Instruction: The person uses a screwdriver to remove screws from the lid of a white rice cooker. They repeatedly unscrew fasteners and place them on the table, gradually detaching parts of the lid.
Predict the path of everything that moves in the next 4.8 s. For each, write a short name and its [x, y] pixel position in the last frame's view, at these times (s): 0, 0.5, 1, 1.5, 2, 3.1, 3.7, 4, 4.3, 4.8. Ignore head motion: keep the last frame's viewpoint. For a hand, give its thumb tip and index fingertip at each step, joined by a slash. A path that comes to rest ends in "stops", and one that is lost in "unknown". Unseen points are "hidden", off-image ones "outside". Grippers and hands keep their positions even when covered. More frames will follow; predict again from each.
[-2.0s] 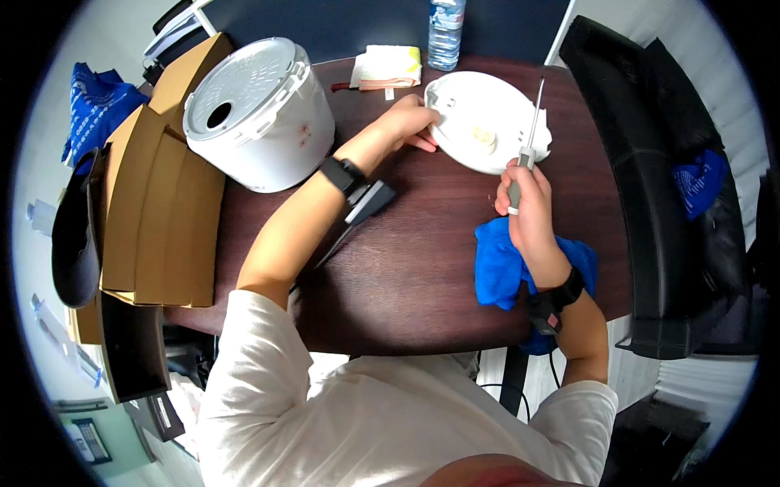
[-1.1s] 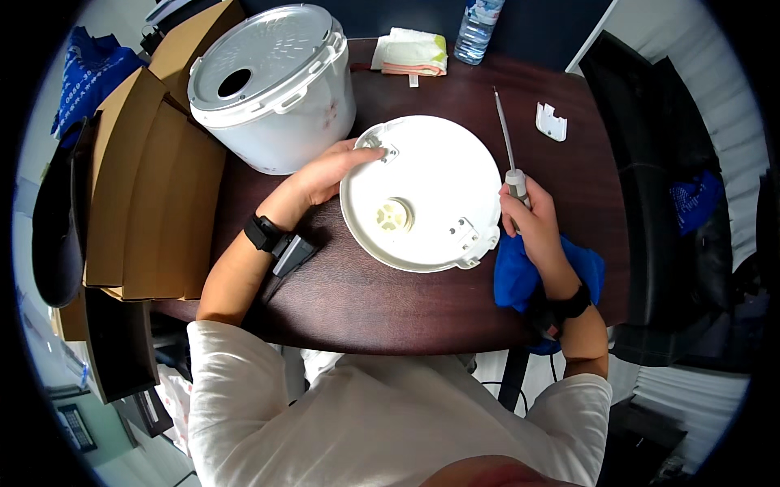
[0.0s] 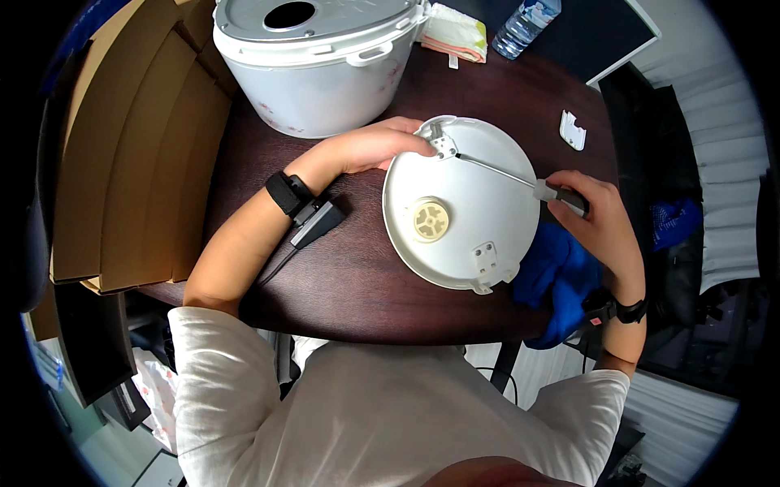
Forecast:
white round rice cooker lid: [461, 203] [465, 203] [465, 203] [466, 204] [467, 203] [468, 200] [466, 201] [472, 197] [467, 198] [452, 186]
screwdriver with gray and white handle: [535, 186] [534, 174] [520, 146] [507, 132] [505, 130] [514, 147] [512, 181] [521, 187] [540, 159] [568, 154]
left hand: [436, 151]/[448, 150] [440, 154]/[455, 151] [441, 152]/[454, 151] [442, 150]/[452, 152] [443, 151]/[454, 148] [441, 149]/[451, 150] [444, 151]/[456, 137] [445, 152]/[453, 135] [447, 147]/[462, 130] [446, 124]/[467, 105]
right hand: [553, 205]/[552, 183] [560, 188]/[556, 170] [547, 148]/[554, 140] [533, 126]/[551, 118] [526, 119]/[545, 110] [534, 151]/[572, 162] [514, 190]/[551, 218] [525, 200]/[553, 209] [565, 178]/[571, 158] [582, 176]/[611, 157]

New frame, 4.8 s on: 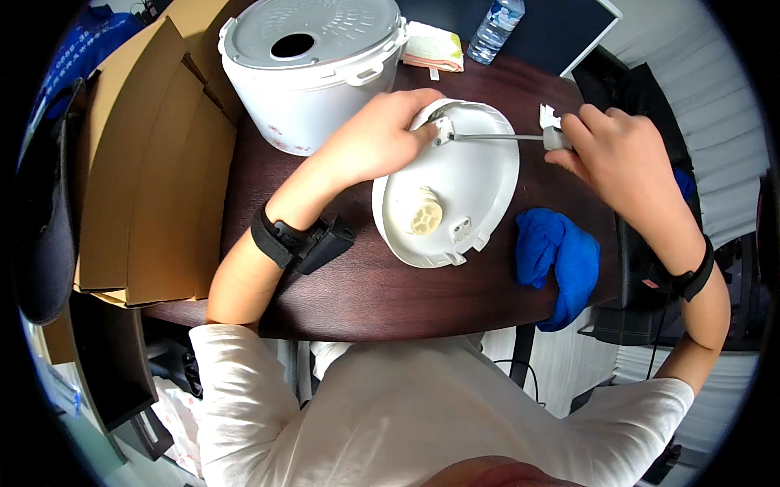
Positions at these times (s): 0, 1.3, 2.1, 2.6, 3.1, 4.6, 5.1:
white round rice cooker lid: [446, 183] [447, 194] [466, 129] [499, 125] [479, 149] [466, 135] [467, 136]
screwdriver with gray and white handle: [542, 138] [548, 131] [553, 181] [567, 166] [555, 126] [501, 219] [501, 218]
left hand: [433, 129]/[449, 110] [430, 144]/[451, 117] [422, 97]/[421, 67] [452, 117]/[444, 102] [443, 132]/[439, 119] [425, 132]/[423, 115] [426, 131]/[424, 117]
right hand: [558, 154]/[580, 133] [565, 148]/[588, 120] [555, 183]/[551, 207] [544, 170]/[543, 169] [545, 136]/[541, 142] [501, 231]/[514, 236] [501, 230]/[518, 233]

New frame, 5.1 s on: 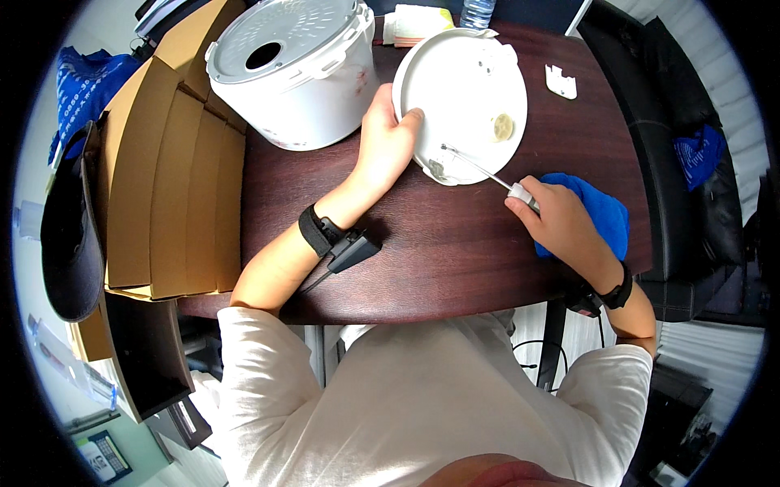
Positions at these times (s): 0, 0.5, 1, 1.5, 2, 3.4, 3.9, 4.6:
white round rice cooker lid: [461, 107] [458, 103] [457, 103] [449, 98] [449, 98] [467, 136] [472, 129] [446, 126]
screwdriver with gray and white handle: [509, 187] [501, 190] [500, 190] [505, 168] [506, 156] [545, 80] [561, 117] [524, 120]
left hand: [416, 109]/[414, 96] [416, 104]/[410, 92] [415, 104]/[409, 92] [408, 100]/[400, 88] [405, 97]/[395, 88] [462, 72]/[451, 55] [422, 126]/[411, 102] [389, 131]/[375, 103]
right hand: [510, 201]/[530, 203] [498, 202]/[519, 210] [496, 201]/[516, 213] [503, 182]/[529, 179] [508, 171]/[530, 161] [534, 95]/[535, 89] [540, 120]/[535, 126] [521, 136]/[539, 119]

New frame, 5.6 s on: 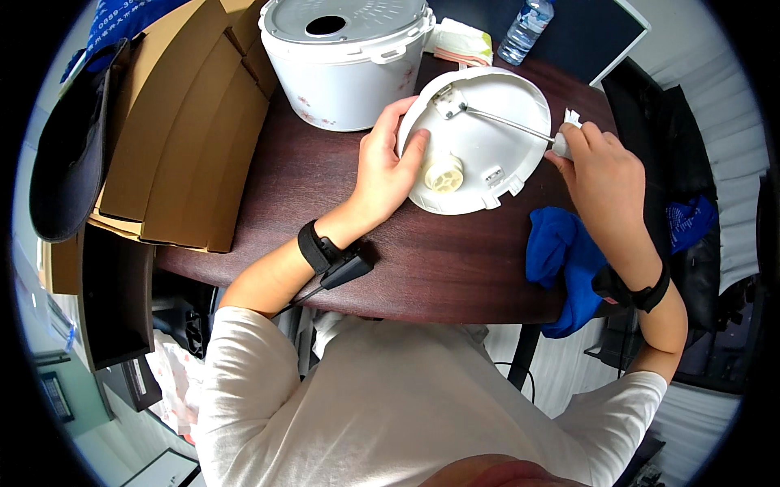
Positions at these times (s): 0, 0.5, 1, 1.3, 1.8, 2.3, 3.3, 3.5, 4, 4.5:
white round rice cooker lid: [473, 140] [472, 140] [470, 142] [457, 126] [444, 115] [449, 130] [451, 118] [452, 118] [450, 113] [450, 112]
screwdriver with gray and white handle: [552, 140] [532, 171] [500, 188] [476, 185] [483, 165] [531, 110] [487, 176] stops
left hand: [426, 133]/[422, 103] [426, 133]/[423, 110] [426, 139]/[420, 114] [404, 146]/[404, 107] [392, 137]/[390, 94] [390, 130]/[397, 94] [390, 136]/[393, 95] stops
right hand: [556, 155]/[573, 146] [526, 182]/[547, 200] [505, 183]/[492, 225] [475, 181]/[467, 226] [471, 175]/[491, 186] [531, 123]/[554, 111] [497, 165]/[482, 211] [499, 168]/[483, 216] stops

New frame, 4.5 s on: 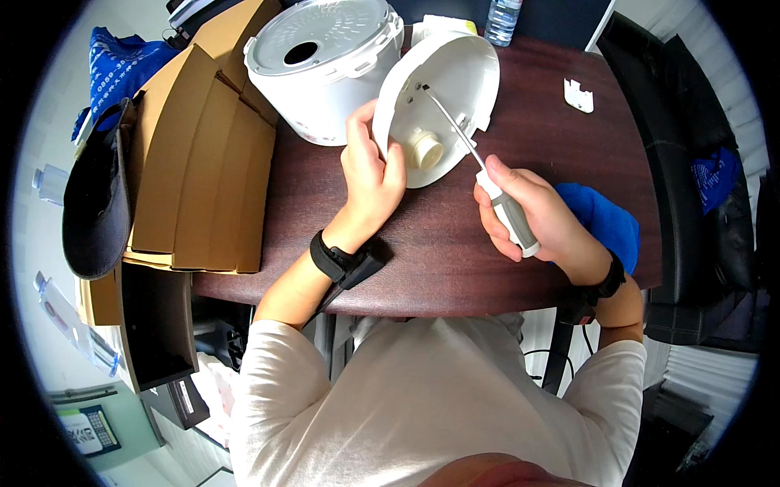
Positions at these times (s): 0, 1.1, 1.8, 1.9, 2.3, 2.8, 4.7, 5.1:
screwdriver with gray and white handle: [483, 168] [513, 109] [480, 162] [483, 155] [505, 88] [478, 158] [474, 163] [483, 166]
right hand: [494, 154]/[485, 206] [509, 127]/[518, 116] [472, 167]/[477, 188] [472, 168]/[488, 174] [517, 97]/[519, 77] [468, 162]/[485, 190] [470, 165]/[470, 196] [476, 169]/[476, 198]

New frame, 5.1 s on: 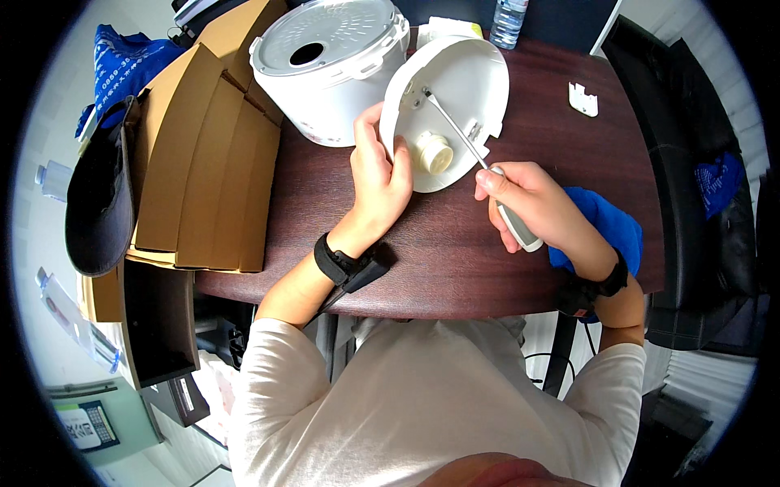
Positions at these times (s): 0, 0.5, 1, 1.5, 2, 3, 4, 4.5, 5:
screwdriver with gray and white handle: [487, 169] [492, 171] [497, 173] [494, 161] [516, 90] [491, 146] [492, 157] [515, 91] [517, 120]

